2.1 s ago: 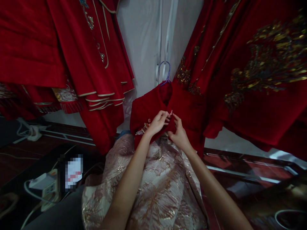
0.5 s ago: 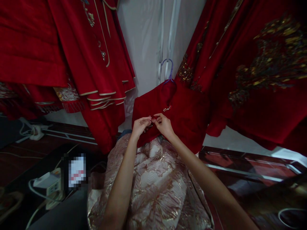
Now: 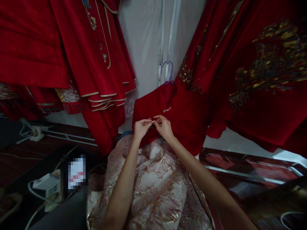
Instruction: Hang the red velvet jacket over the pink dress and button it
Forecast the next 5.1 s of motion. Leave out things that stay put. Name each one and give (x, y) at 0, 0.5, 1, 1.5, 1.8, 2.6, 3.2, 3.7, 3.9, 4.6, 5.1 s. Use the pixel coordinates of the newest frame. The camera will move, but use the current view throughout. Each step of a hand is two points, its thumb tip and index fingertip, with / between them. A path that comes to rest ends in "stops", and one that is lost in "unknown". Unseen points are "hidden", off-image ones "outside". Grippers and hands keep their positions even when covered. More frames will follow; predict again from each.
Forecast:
left hand: (152, 123)/(152, 121) (152, 142)/(151, 138) (160, 139)/(156, 132) (159, 139)/(157, 137) (160, 139)/(159, 137) (163, 138)/(160, 139) (161, 139)/(160, 138) (161, 140)/(161, 140) (161, 140)/(159, 140) (153, 123)/(154, 121) (154, 123)/(152, 123)
right hand: (155, 121)/(154, 117) (169, 139)/(169, 135) (168, 138)/(172, 136) (163, 138)/(163, 135) (163, 136)/(163, 135) (164, 136)/(164, 136) (163, 137)/(164, 135) (163, 138)/(164, 134) (163, 138)/(164, 135) (171, 134)/(171, 132) (168, 138)/(167, 135)

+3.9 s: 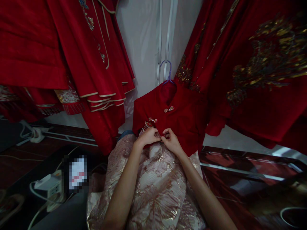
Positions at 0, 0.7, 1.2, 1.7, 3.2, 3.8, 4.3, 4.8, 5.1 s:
left hand: (160, 139)/(159, 139) (153, 122)/(154, 120) (154, 122)/(152, 122) (163, 142)/(160, 139) (165, 139)/(159, 137) (152, 123)/(152, 122) (161, 140)/(159, 137) (163, 135)/(160, 135) (164, 118)/(164, 114)
right hand: (163, 137)/(163, 134) (171, 133)/(171, 131) (167, 137)/(167, 134) (165, 140)/(165, 136) (164, 139)/(165, 136) (163, 139)/(165, 137) (164, 140)/(166, 136) (167, 139)/(168, 135) (175, 142)/(175, 137)

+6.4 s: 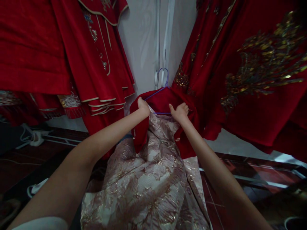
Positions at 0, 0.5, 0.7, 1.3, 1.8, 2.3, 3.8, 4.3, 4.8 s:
red velvet jacket: (164, 103) (163, 105) (163, 105) (133, 135) stops
pink brocade dress: (153, 180) (157, 173) (159, 171) (157, 167) (157, 172) (157, 174) (155, 167) stops
right hand: (169, 104)/(181, 104) (190, 99)/(194, 104) (197, 98)/(195, 103) (206, 105)/(204, 106) (202, 107)/(198, 104) (223, 107)/(219, 103) (191, 96)/(193, 97) stops

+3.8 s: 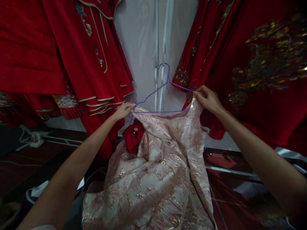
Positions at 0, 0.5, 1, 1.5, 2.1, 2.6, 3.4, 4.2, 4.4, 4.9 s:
red velvet jacket: (133, 137) (133, 137) (133, 137) (136, 136) (132, 129) (142, 114) (146, 114) (153, 111) (154, 113) (163, 112)
pink brocade dress: (158, 171) (158, 170) (158, 171) (158, 170) (159, 171) (159, 173) (156, 189) stops
left hand: (135, 106)/(134, 110) (130, 111)/(130, 115) (142, 101)/(142, 104) (139, 132)/(141, 124) (136, 117)/(138, 114) (151, 88)/(148, 91) (153, 81)/(153, 89) (156, 91)/(157, 92) (157, 92)/(157, 93) (158, 94)/(158, 94)
right hand: (194, 93)/(195, 94) (194, 93)/(195, 94) (193, 94)/(195, 95) (192, 94)/(195, 96) (193, 94)/(194, 96) (190, 97)/(197, 99) (165, 101)/(162, 105) (205, 96)/(204, 92) (228, 99)/(225, 93) (188, 101)/(190, 100)

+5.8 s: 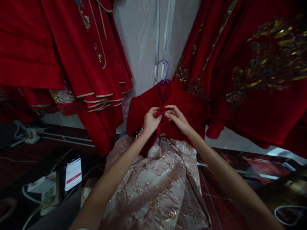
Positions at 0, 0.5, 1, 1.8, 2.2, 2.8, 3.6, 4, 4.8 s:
left hand: (162, 115)/(160, 110) (161, 117)/(162, 115) (165, 117)/(166, 116) (168, 115)/(168, 117) (167, 121)/(166, 124) (172, 146)/(170, 120) (161, 129)/(159, 126) (150, 127)/(148, 121) (150, 123)/(150, 121)
right hand: (166, 114)/(166, 108) (167, 115)/(167, 112) (168, 114)/(166, 110) (169, 114)/(167, 108) (182, 130)/(184, 131) (186, 110)/(185, 112) (163, 134)/(167, 129) (163, 132)/(164, 126) (153, 121)/(151, 118)

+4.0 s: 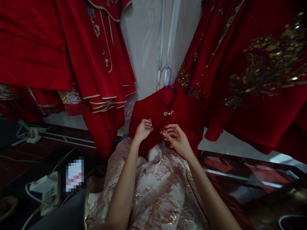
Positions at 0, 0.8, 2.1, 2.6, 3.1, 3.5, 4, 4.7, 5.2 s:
left hand: (152, 129)/(150, 123) (153, 125)/(153, 123) (153, 147)/(154, 143) (154, 145)/(153, 143) (153, 144)/(153, 143) (153, 146)/(152, 140) (156, 146)/(153, 142) (156, 144)/(154, 141) (156, 133)/(156, 128)
right hand: (166, 133)/(167, 128) (156, 123)/(154, 121) (158, 142)/(161, 141) (157, 141)/(159, 141) (157, 141)/(158, 141) (159, 144)/(163, 137) (160, 142)/(162, 139) (159, 143)/(161, 142) (163, 145)/(165, 143)

